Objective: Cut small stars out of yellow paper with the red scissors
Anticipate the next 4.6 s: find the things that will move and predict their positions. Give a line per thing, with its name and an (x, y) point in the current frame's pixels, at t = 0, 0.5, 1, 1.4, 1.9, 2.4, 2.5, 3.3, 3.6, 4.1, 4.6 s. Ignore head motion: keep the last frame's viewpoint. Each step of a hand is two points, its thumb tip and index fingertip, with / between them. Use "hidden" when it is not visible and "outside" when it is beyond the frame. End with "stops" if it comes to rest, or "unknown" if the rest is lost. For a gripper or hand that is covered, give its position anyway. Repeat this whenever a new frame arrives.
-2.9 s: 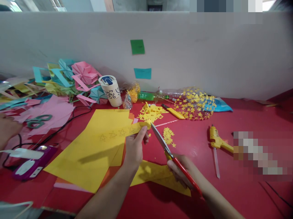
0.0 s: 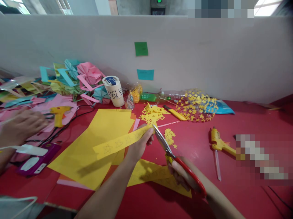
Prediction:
yellow paper strip with drawn stars: (124, 141) (124, 141) (124, 135) (133, 109) (140, 109) (148, 115) stops
left hand: (152, 128)/(153, 139) (152, 128)/(153, 138) (150, 128)/(152, 137) (147, 126)/(147, 130) (147, 125)/(146, 130) (146, 127)/(147, 117) (146, 127)/(150, 123) stops

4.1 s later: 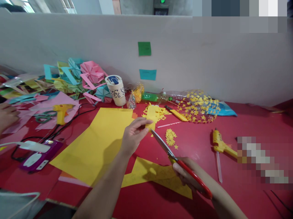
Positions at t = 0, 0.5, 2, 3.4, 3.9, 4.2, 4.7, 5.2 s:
yellow paper strip with drawn stars: (151, 116) (151, 117) (151, 119) (138, 116) (137, 114) (134, 114) (133, 115) (138, 113)
left hand: (149, 128)/(152, 122) (148, 128)/(152, 122) (148, 129)/(151, 121) (151, 134)/(154, 120) (152, 133)/(154, 119) (152, 130)/(152, 116) stops

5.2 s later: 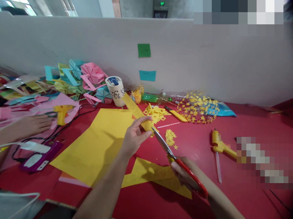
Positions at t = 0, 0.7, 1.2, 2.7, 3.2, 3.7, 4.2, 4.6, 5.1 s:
red-handled scissors: (175, 159) (176, 161) (175, 161) (176, 165) (175, 166) (177, 166) (175, 165) (176, 160) (177, 161)
yellow paper strip with drawn stars: (138, 113) (153, 109) (159, 119) (155, 132) (154, 135) (157, 137) (156, 135) (155, 122) (158, 122)
left hand: (151, 131)/(151, 118) (148, 133)/(150, 121) (148, 131)/(150, 122) (146, 138)/(152, 130) (146, 141)/(152, 133) (147, 143)/(153, 135) (147, 142)/(152, 134) (149, 132)/(152, 123) (150, 134)/(152, 123)
right hand: (167, 163)/(177, 173) (170, 167)/(180, 175) (166, 167)/(177, 175) (168, 170)/(182, 177) (171, 173)/(182, 180) (171, 172)/(184, 178) (170, 170)/(183, 177) (170, 165)/(180, 173) (175, 166)/(180, 177)

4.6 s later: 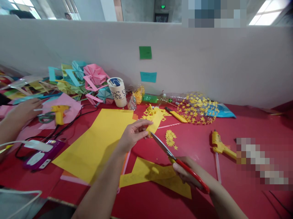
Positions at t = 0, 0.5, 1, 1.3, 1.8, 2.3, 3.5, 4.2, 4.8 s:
yellow paper strip with drawn stars: (156, 122) (158, 122) (159, 121) (155, 118) (156, 120) (159, 122) (161, 122) (163, 125) (157, 129)
left hand: (149, 132)/(153, 124) (150, 133)/(152, 123) (151, 133)/(152, 122) (148, 130)/(149, 119) (151, 131)/(152, 120) (154, 133)/(157, 123) (155, 135)/(158, 124) (153, 139)/(158, 127) (143, 137)/(149, 127)
right hand: (170, 164)/(180, 173) (175, 165)/(180, 176) (177, 168)/(178, 176) (176, 164)/(176, 175) (175, 164)/(177, 176) (174, 163)/(177, 174) (172, 160)/(177, 174) (171, 164)/(180, 174) (168, 165)/(180, 173)

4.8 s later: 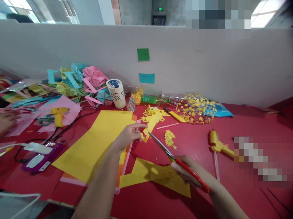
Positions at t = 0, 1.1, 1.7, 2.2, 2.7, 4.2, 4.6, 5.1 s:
red-handled scissors: (175, 159) (185, 148) (187, 146) (176, 154) stops
small yellow paper star: hidden (172, 149) (174, 149) (155, 130) stops
left hand: (142, 137)/(148, 128) (174, 155)/(170, 154) (176, 151)/(173, 156) (155, 130)/(153, 135) stops
right hand: (167, 164)/(179, 172) (171, 149)/(174, 154) (175, 146)/(178, 155) (170, 162)/(179, 167) (169, 162)/(179, 169) (168, 158)/(178, 169) (169, 158)/(180, 169) (168, 160)/(179, 170)

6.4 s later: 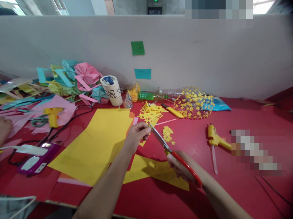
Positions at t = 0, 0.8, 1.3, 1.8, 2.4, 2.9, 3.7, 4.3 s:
red-handled scissors: (172, 153) (175, 144) (192, 136) (190, 137) (186, 138) (182, 140) (193, 136) (196, 138)
yellow paper strip with drawn stars: (152, 122) (152, 122) (152, 122) (152, 122) (144, 127) (146, 132) (167, 159) (173, 158)
left hand: (151, 128)/(149, 132) (151, 128)/(148, 132) (168, 142)/(164, 144) (147, 132)/(143, 130) (145, 125)/(142, 123) (150, 128)/(150, 127) (166, 155)/(168, 156) (171, 158)/(171, 156)
right hand: (164, 156)/(170, 166) (168, 145)/(173, 157) (184, 135)/(186, 147) (182, 136)/(185, 147) (176, 137)/(181, 146) (172, 140)/(177, 147) (183, 142)/(188, 150) (182, 139)/(186, 150)

